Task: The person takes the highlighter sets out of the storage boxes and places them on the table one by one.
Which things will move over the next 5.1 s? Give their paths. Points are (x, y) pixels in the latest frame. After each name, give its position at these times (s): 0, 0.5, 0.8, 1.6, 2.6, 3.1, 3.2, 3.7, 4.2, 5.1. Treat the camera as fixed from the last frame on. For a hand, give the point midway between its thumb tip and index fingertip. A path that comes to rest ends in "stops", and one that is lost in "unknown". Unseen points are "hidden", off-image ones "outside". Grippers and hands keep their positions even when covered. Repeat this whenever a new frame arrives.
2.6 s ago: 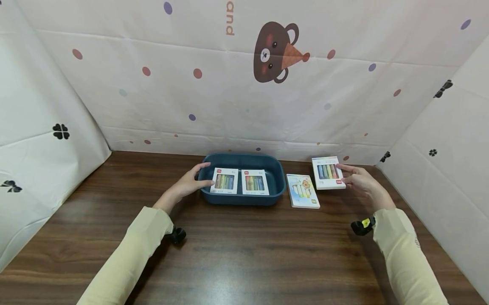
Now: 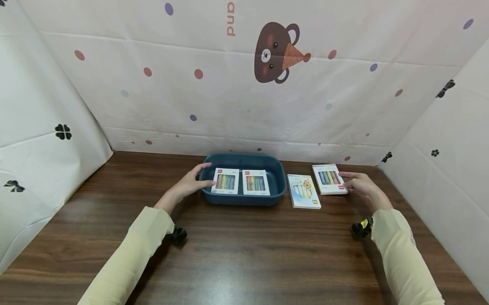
right hand: (346, 181) (350, 180) (349, 176) (339, 170) (319, 162) (307, 161) (305, 161) (296, 158) (286, 159) (271, 166)

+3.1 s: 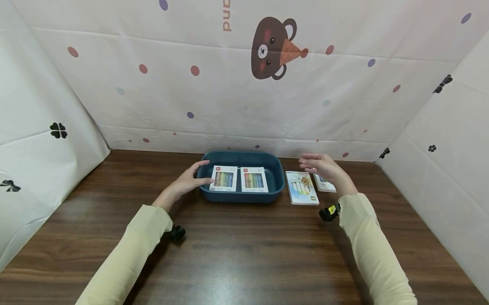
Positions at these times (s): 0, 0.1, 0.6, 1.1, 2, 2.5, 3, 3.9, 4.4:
right hand: (305, 158) (304, 158) (294, 156) (284, 156) (269, 163) (265, 169) (270, 174) (265, 179) (259, 184)

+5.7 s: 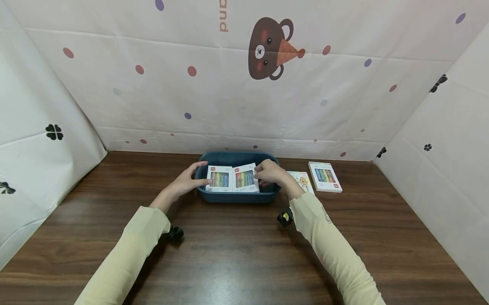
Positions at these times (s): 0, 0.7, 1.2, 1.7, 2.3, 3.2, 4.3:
white highlighter box: (245, 178) (243, 175) (243, 175) (245, 174) (246, 172) (252, 171) (263, 170)
right hand: (255, 173) (250, 169) (248, 172) (253, 171) (256, 169) (262, 167) (275, 166)

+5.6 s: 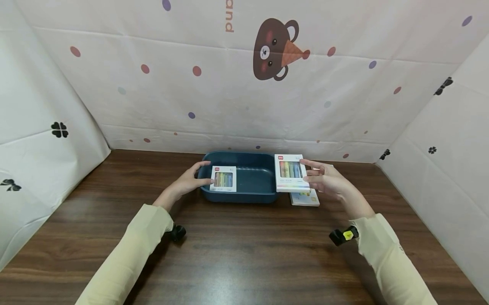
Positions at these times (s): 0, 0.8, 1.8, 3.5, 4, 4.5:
white highlighter box: (291, 172) (309, 178) (327, 186) (336, 213) (338, 221) (334, 226)
right hand: (304, 170) (323, 176) (342, 186) (353, 213) (353, 219) (349, 225)

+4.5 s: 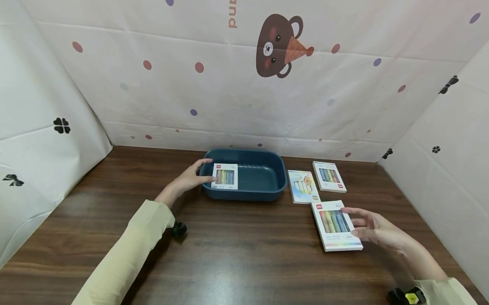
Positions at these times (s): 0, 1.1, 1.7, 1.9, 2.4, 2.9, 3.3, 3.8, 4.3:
white highlighter box: (336, 225) (330, 232) (330, 231) (328, 232) (326, 235) (324, 233) (323, 237) stops
right hand: (351, 224) (342, 229) (341, 230) (342, 232) (345, 229) (339, 226) (339, 225) (344, 211) (336, 191)

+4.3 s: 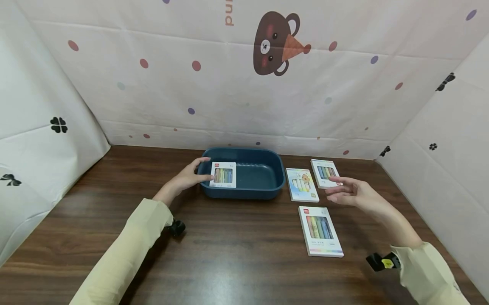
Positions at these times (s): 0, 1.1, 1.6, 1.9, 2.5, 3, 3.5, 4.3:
right hand: (334, 188) (296, 165) (277, 161) (266, 162) (251, 166) (241, 169) (236, 172) (231, 175)

